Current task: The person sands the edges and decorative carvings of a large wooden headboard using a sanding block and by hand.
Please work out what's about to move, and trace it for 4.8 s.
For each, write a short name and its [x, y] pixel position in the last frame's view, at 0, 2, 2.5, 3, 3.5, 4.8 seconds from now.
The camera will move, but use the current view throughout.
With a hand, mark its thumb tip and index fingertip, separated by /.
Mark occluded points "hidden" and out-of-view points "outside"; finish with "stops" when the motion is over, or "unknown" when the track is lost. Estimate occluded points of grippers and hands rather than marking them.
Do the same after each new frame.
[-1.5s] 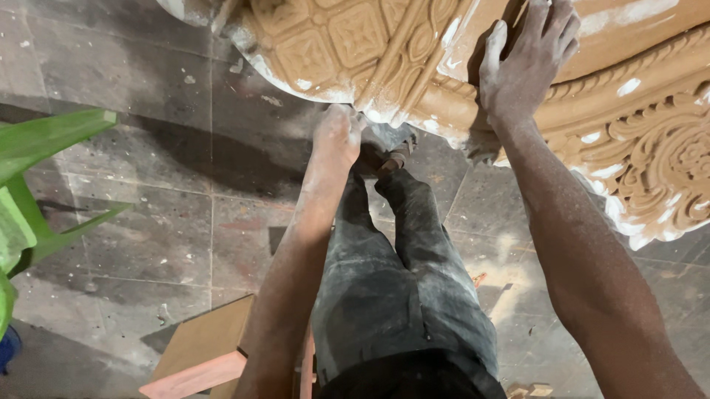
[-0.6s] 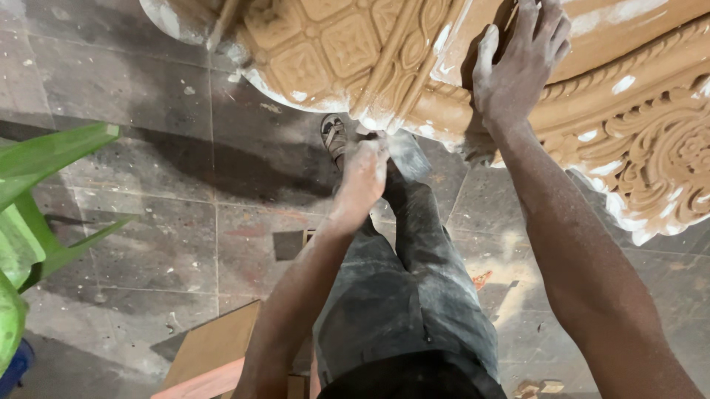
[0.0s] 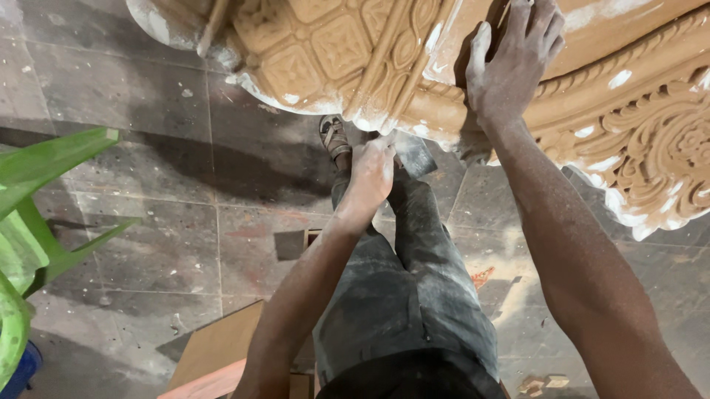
folded dark gray sandpaper: [413, 155] hidden hidden [590, 180] [585, 205] [588, 196]
left hand: [390, 148]/[395, 137] [434, 169]/[429, 166] [510, 187]/[515, 186] [566, 186]/[564, 180] [591, 224]/[592, 212] [598, 201]/[609, 194]
right hand: [489, 36]/[516, 6] [641, 101]/[664, 70] [640, 97]/[674, 64] unknown

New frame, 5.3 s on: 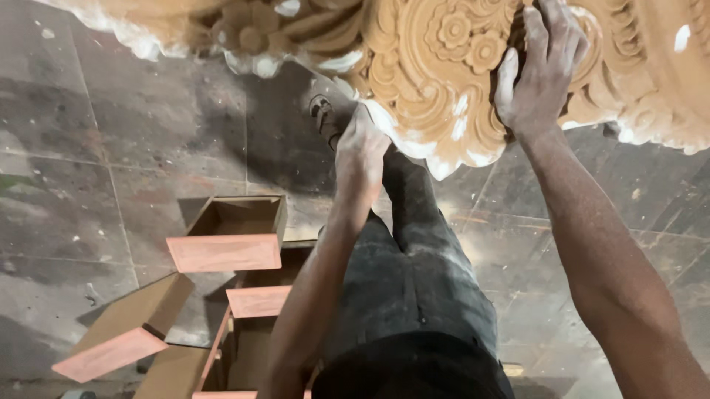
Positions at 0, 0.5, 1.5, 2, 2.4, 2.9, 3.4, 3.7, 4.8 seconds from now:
folded dark gray sandpaper: [342, 100] [403, 159] [442, 180] [418, 177] [462, 248] [507, 221] [464, 195] [507, 183] [620, 162]
left hand: [384, 131]/[385, 121] [374, 136]/[390, 140] [397, 156]/[404, 154] [416, 171]/[418, 165] [440, 237]/[449, 235] [495, 196]/[497, 199] [520, 105]/[538, 97] [525, 110]/[539, 98] [521, 106]/[554, 91]

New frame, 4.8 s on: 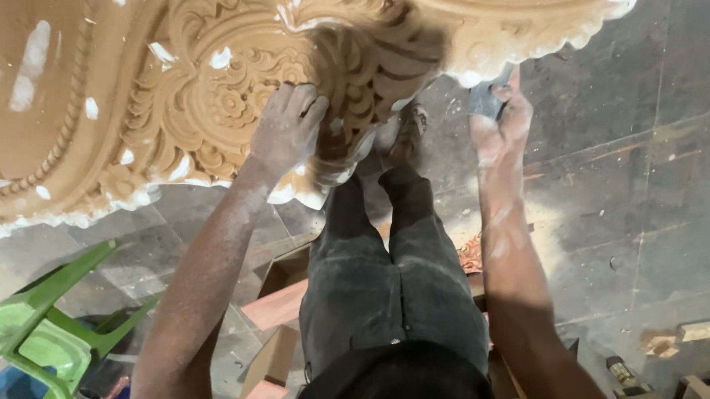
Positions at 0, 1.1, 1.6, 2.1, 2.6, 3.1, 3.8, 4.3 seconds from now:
folded dark gray sandpaper: [488, 96] [563, 76] [577, 60] [653, 2] outside outside outside outside
left hand: [316, 119]/[324, 96] [569, 14]/outside [562, 5]/outside [557, 28]/outside [589, 12]/outside outside outside outside
right hand: [492, 85]/[503, 41] [565, 67]/[573, 40] [600, 38]/[592, 25] [637, 8]/outside outside outside outside outside

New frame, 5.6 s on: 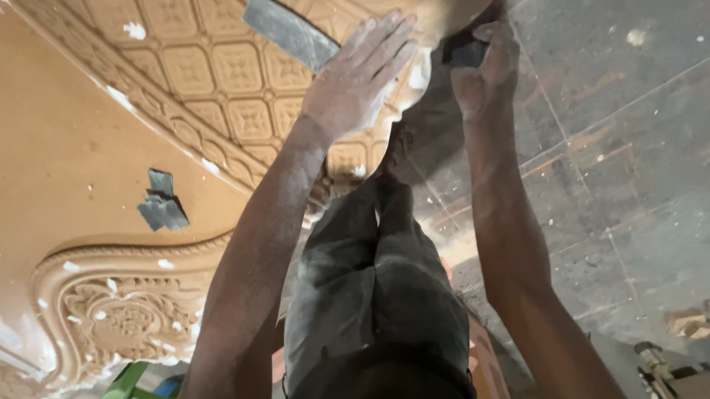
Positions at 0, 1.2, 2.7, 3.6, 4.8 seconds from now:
folded dark gray sandpaper: [466, 52] [502, 12] outside hidden outside
left hand: [384, 83]/[413, 41] [398, 93]/[416, 33] outside outside outside
right hand: [458, 63]/[459, 47] [472, 21]/[482, 16] outside outside outside

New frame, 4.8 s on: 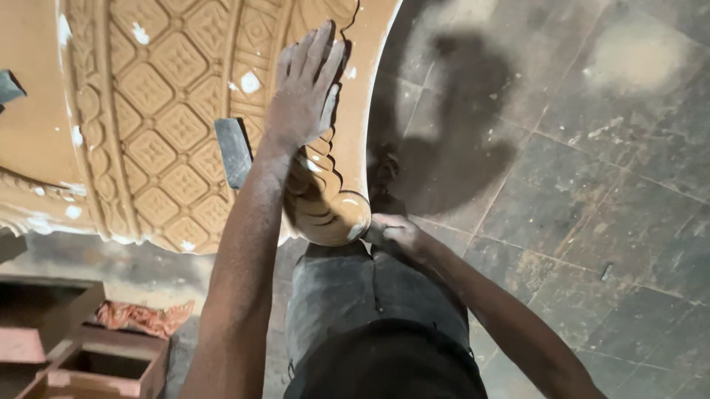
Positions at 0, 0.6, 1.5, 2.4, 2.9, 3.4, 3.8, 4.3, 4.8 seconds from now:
folded dark gray sandpaper: [374, 233] [407, 136] hidden hidden hidden outside outside outside outside
left hand: [339, 91]/[340, 42] [358, 80]/[349, 69] outside outside outside outside [676, 156]/[633, 177] [694, 46]/[636, 73] outside
right hand: [382, 230]/[361, 213] [413, 143]/[406, 116] outside outside outside outside outside outside outside

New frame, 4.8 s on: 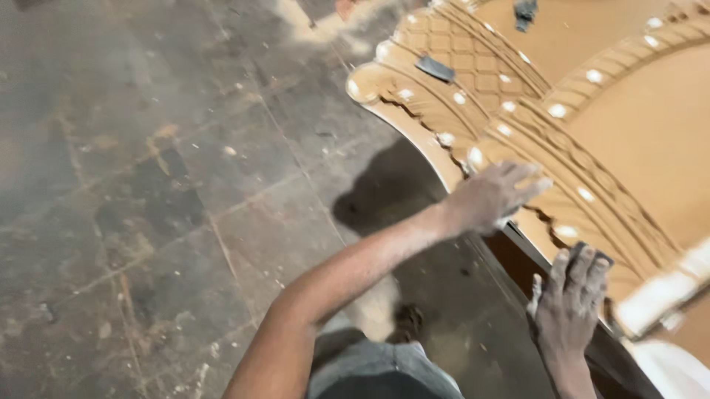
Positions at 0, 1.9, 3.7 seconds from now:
folded dark gray sandpaper: [588, 259] [605, 339] [497, 199]
left hand: [513, 207]/[549, 180] [501, 167]/[491, 164] [496, 154]/[490, 157]
right hand: [535, 279]/[564, 253] [612, 391]/[596, 343] [503, 242]/[489, 206]

